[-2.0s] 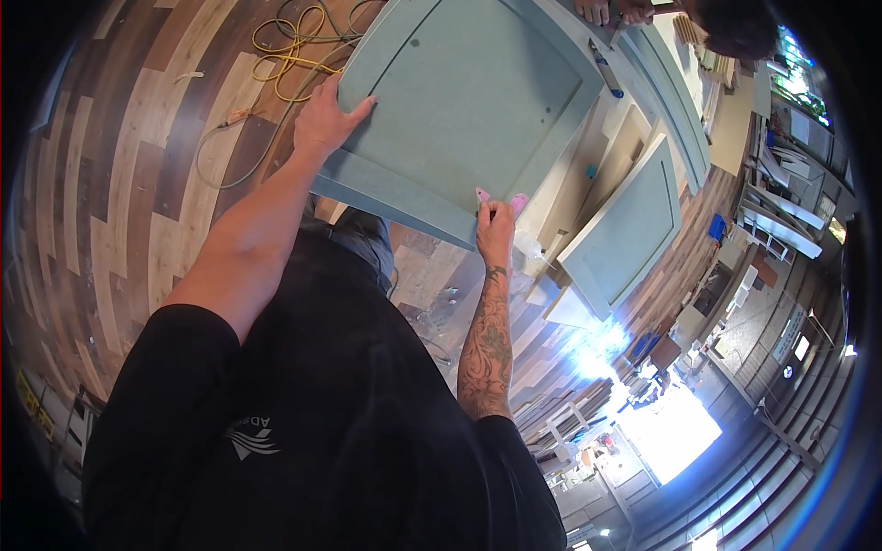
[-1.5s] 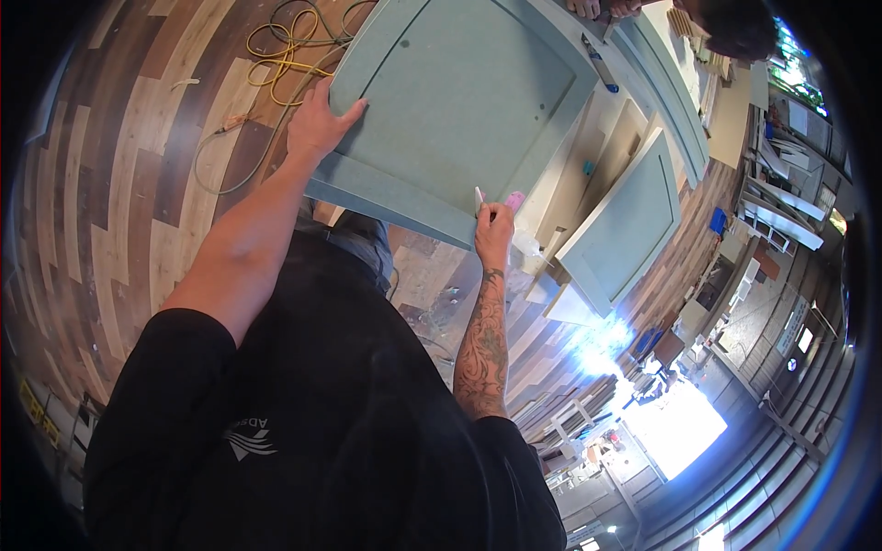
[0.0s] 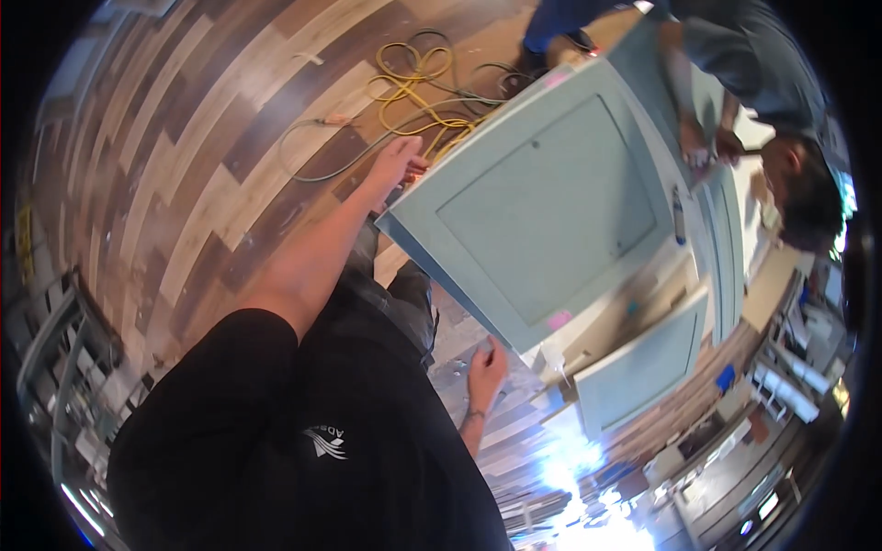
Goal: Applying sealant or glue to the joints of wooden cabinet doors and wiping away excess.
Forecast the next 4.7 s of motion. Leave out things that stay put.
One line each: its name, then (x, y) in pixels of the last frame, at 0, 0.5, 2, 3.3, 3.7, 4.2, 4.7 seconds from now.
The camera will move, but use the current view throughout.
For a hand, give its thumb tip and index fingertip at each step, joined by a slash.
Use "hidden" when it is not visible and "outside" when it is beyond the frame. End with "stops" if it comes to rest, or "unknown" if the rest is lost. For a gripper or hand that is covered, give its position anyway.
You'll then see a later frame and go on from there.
orange air blow gun with hose: (335, 121) (335, 121) (314, 170) (619, 168) (619, 148) (572, 189) (516, 226)
left hand: (422, 146)/(422, 146) (326, 181)/(322, 176) (301, 172)/(307, 170) (437, 176)/(421, 163) (437, 176)/(426, 161) (444, 169)/(433, 155) (454, 152)/(443, 143)
right hand: (482, 351)/(487, 340) (516, 226)/(525, 217) (479, 214)/(501, 198) (602, 169)/(588, 178) (600, 151)/(587, 164) (553, 200)/(544, 218) (503, 242)/(502, 249)

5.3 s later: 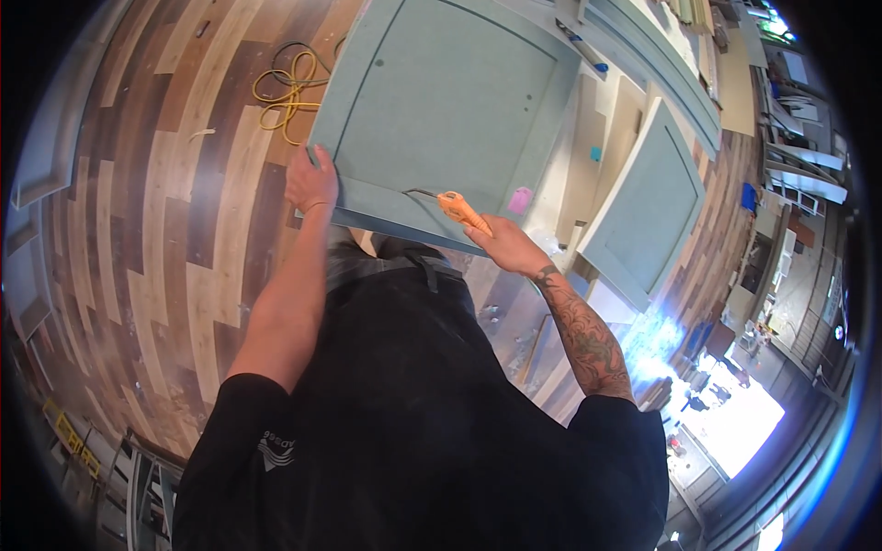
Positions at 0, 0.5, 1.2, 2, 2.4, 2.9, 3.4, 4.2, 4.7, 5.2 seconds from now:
orange air blow gun with hose: (459, 209) (512, 231) (552, 161) (582, 110) (550, 82) (489, 42) (580, 120) (538, 206) (294, 224) (219, 254)
left hand: (318, 146)/(305, 143) (308, 137)/(296, 133) (303, 153)/(292, 150) (326, 177)/(294, 168) (356, 184)/(313, 171) (377, 211)/(331, 198) (342, 184)/(303, 174) (332, 140)/(301, 135) (284, 199)/(286, 160) (231, 257)/(233, 260)
right hand: (468, 228)/(476, 232) (516, 249)/(525, 252) (549, 178)/(558, 186) (569, 115)/(561, 130) (539, 91)/(532, 105) (475, 62)/(474, 75) (561, 119)/(555, 131) (539, 222)/(545, 235) (299, 207)/(296, 192) (499, 260)/(507, 260)

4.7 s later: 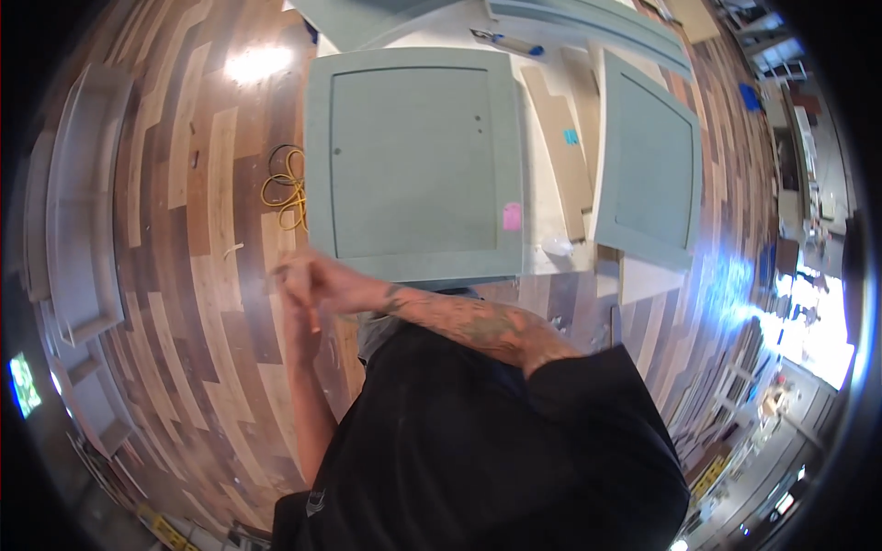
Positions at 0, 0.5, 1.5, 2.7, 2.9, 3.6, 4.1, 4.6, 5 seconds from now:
orange air blow gun with hose: (309, 306) (271, 352) (305, 242) hidden hidden hidden hidden hidden hidden
white glue squeeze bottle: (557, 248) (557, 248) (478, 196) (365, 112) (363, 113) (362, 113) (363, 115) (365, 119) (366, 125)
left hand: (295, 289)/(291, 258) (282, 352)/(286, 355) (303, 253)/(303, 258) (306, 266)/(311, 268) stops
right hand: (303, 290)/(297, 280) (519, 276)/(528, 272) (456, 210)/(477, 187) (343, 115)/(369, 114) (344, 114)/(369, 114) (345, 115)/(370, 112) (347, 119)/(371, 115) (349, 123)/(372, 120) (351, 129)/(373, 125)

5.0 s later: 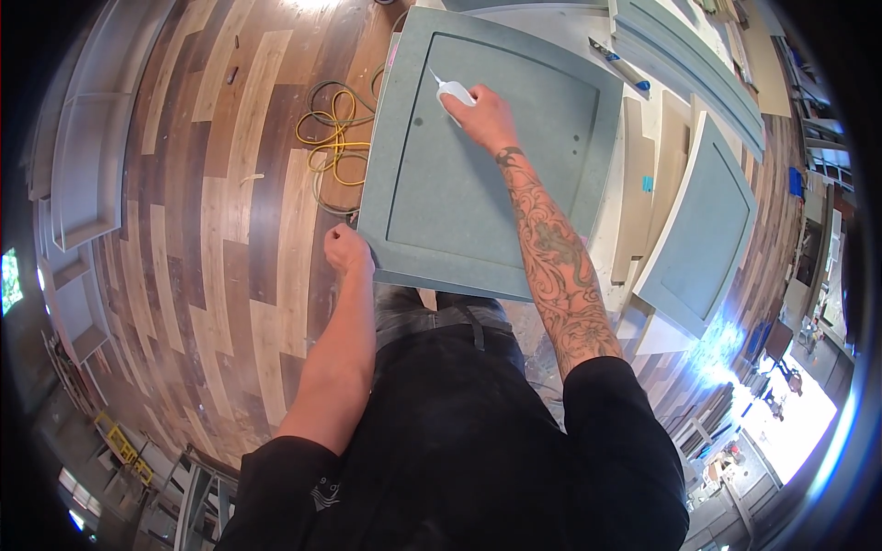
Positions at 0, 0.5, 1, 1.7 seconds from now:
white glue squeeze bottle: (455, 96) (453, 102) (452, 110) (450, 122)
right hand: (444, 99)/(465, 100) (443, 104)/(467, 108) (442, 112)/(466, 116) (439, 126)/(464, 128)

